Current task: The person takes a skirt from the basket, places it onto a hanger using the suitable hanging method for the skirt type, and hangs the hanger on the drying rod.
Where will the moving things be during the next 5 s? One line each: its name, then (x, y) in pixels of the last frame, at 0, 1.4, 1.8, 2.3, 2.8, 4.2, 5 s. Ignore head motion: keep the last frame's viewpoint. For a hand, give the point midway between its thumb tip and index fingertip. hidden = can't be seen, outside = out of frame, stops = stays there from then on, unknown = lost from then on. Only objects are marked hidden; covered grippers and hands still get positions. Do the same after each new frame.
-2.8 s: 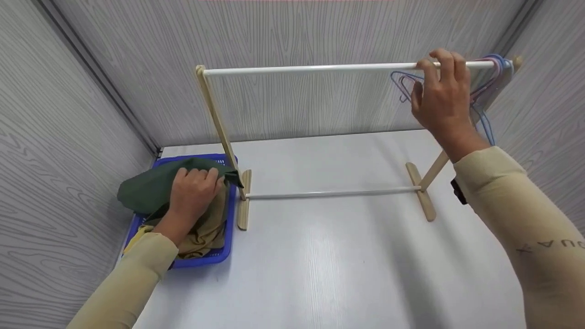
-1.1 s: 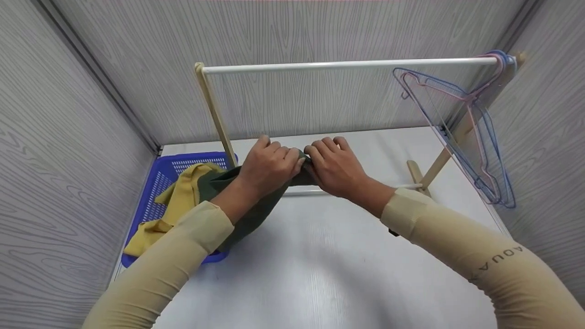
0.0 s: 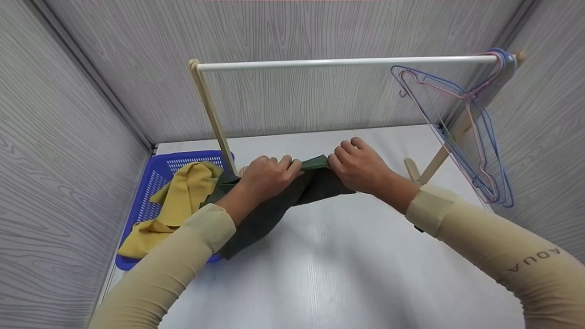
dark green skirt: (279, 201) (293, 203) (298, 203) (299, 204) (301, 206) (316, 201) (310, 203)
left hand: (292, 164) (292, 163) (292, 166) (283, 168) (277, 171) (269, 168) (290, 167)
right hand: (332, 156) (314, 155) (322, 160) (340, 158) (345, 160) (378, 160) (350, 166)

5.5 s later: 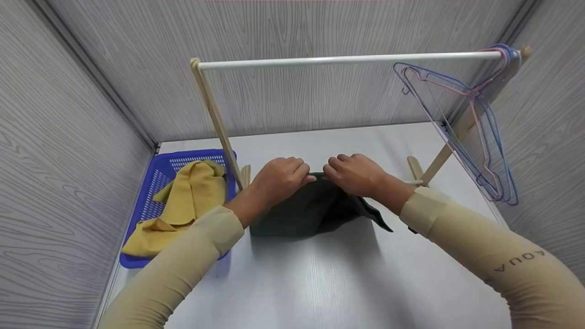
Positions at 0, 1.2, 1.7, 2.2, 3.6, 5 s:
dark green skirt: (313, 206) (326, 208) (326, 208) (328, 199) (331, 192) (338, 183)
left hand: (303, 171) (306, 178) (305, 178) (296, 180) (280, 180) (247, 181)
right hand: (327, 169) (320, 168) (325, 162) (334, 153) (357, 137) (391, 127)

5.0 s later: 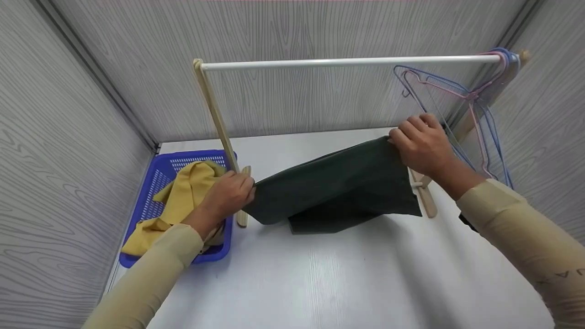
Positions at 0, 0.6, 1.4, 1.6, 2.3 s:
dark green skirt: (338, 185) (331, 186) (319, 196) (318, 207) (318, 221)
left hand: (247, 182) (237, 179) (219, 180) (220, 190) (237, 226)
right hand: (391, 129) (394, 132) (394, 154) (393, 168) (393, 209)

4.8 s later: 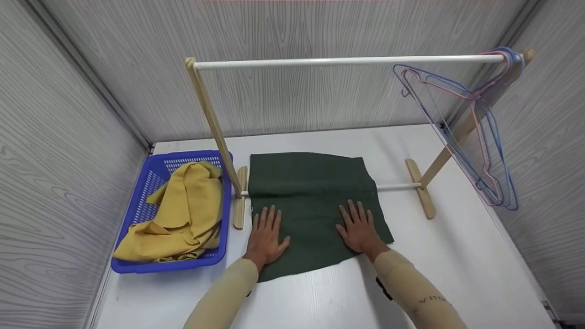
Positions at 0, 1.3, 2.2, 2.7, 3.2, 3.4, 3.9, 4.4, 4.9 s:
pink wire hanger: (463, 122) (463, 122) (463, 122) (463, 122) (463, 122) (463, 122) (463, 122) (467, 131) (448, 133)
left hand: (282, 219) (276, 220) (276, 217) (256, 196) (224, 194) stops
right hand: (336, 211) (329, 213) (331, 211) (373, 172) (417, 131) (443, 118) (481, 120) (480, 120) (456, 111)

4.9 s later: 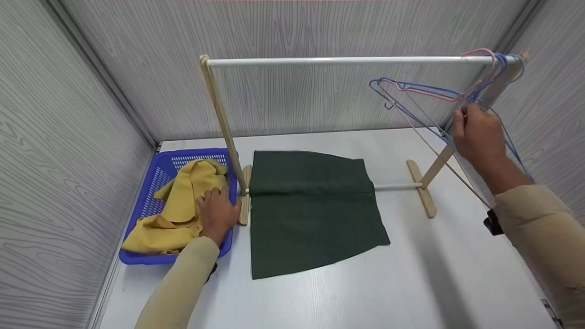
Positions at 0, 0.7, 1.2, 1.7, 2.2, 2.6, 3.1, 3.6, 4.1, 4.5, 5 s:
dark green skirt: (314, 211) (314, 211) (314, 211) (314, 211) (314, 211) (314, 211) (314, 211) (314, 211) (313, 210) (308, 204) (302, 198)
pink wire hanger: (448, 126) (418, 148) (405, 170) (400, 184) (394, 194) (392, 200) (388, 198) (387, 193) (388, 195) (387, 193) (383, 193)
left hand: (230, 188) (230, 188) (229, 190) (242, 186) (305, 200) (341, 226) (360, 238) (359, 237) (362, 237) (351, 216) (344, 198)
right hand: (455, 110) (424, 128) (405, 155) (395, 170) (390, 180) (391, 185) (390, 185) (390, 183) (389, 184) (388, 181) (384, 181)

